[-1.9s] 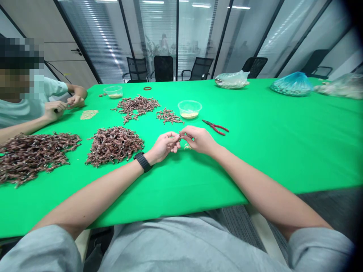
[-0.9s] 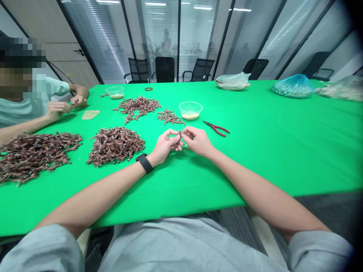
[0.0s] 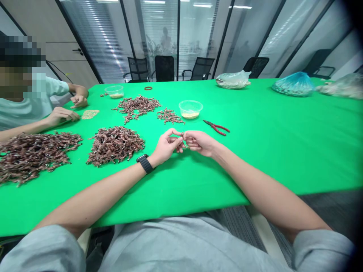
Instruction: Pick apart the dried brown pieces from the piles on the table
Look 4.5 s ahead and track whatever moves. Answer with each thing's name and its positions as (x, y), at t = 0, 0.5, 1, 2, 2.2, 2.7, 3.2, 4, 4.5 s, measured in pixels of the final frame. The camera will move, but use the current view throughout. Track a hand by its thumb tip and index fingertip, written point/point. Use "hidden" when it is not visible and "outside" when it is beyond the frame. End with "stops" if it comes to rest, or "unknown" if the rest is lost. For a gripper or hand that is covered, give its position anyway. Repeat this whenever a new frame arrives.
right hand: (184, 138)/(189, 139) (183, 135)/(183, 135) (181, 135)/(184, 137) (180, 135)/(182, 137) (181, 134)/(186, 137) (183, 134)/(182, 135) (182, 136)/(183, 138) (181, 136)/(185, 132) (179, 137)/(182, 133)

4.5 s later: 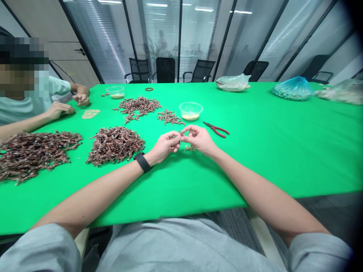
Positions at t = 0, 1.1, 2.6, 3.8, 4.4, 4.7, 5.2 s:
left hand: (183, 136)/(181, 139) (178, 136)/(176, 139) (178, 143)/(176, 143) (178, 142)/(175, 140) (178, 140)/(176, 141) (177, 141)/(176, 140) (179, 143)/(175, 141)
right hand: (179, 139)/(182, 134) (181, 139)/(178, 138) (181, 141)/(180, 142) (178, 140)/(181, 143) (179, 138)/(178, 140) (177, 138)/(179, 141) (179, 140)/(182, 141)

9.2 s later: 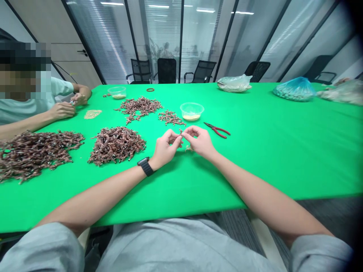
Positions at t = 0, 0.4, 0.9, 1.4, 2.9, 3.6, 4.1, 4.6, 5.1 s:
right hand: (182, 134)/(185, 135) (184, 135)/(183, 136) (181, 132)/(183, 137) (182, 134)/(185, 136) (184, 135)/(183, 138) (184, 136)/(186, 142) (184, 137)/(189, 144) (187, 139)/(189, 141) (184, 139)/(189, 144)

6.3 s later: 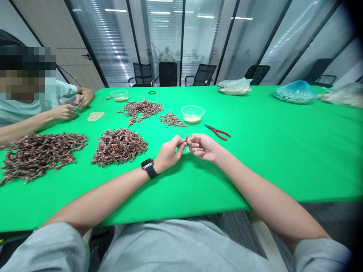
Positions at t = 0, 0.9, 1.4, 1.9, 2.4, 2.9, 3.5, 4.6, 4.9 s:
dried brown sprig: (187, 139) (185, 138) (184, 138) (185, 138) (185, 138) (183, 137) (182, 136) (111, 130) (111, 130)
left hand: (186, 145)/(185, 145) (186, 143)/(184, 144) (185, 142)/(183, 144) (185, 143)/(183, 144) (184, 144)/(184, 143) (183, 140)/(182, 141) (184, 142)/(186, 138) (117, 132)/(113, 132) (118, 130)/(112, 132)
right hand: (189, 141)/(191, 143) (185, 142)/(188, 147) (185, 141)/(189, 148) (187, 140)/(190, 147) (187, 141)/(189, 143) (184, 138)/(182, 136) (183, 137)/(183, 135) stops

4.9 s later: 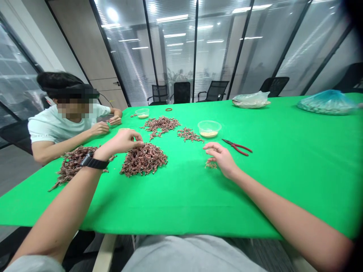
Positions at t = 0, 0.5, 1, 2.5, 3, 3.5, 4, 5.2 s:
dried brown sprig: hidden hidden hidden (194, 142) (192, 152) (204, 158) stops
left hand: (146, 144)/(141, 145) (172, 130)/(171, 134) (197, 139)/(198, 137) (203, 144)/(200, 145) (198, 153)/(198, 154) (209, 162)/(206, 160) (207, 158)/(206, 158) (205, 155)/(205, 155)
right hand: (206, 151)/(205, 149) (209, 152)/(206, 148) (209, 158)/(207, 155) (211, 164)/(208, 164) (212, 160)/(207, 158) (204, 160)/(206, 158) (204, 158)/(208, 155) (202, 156)/(204, 158)

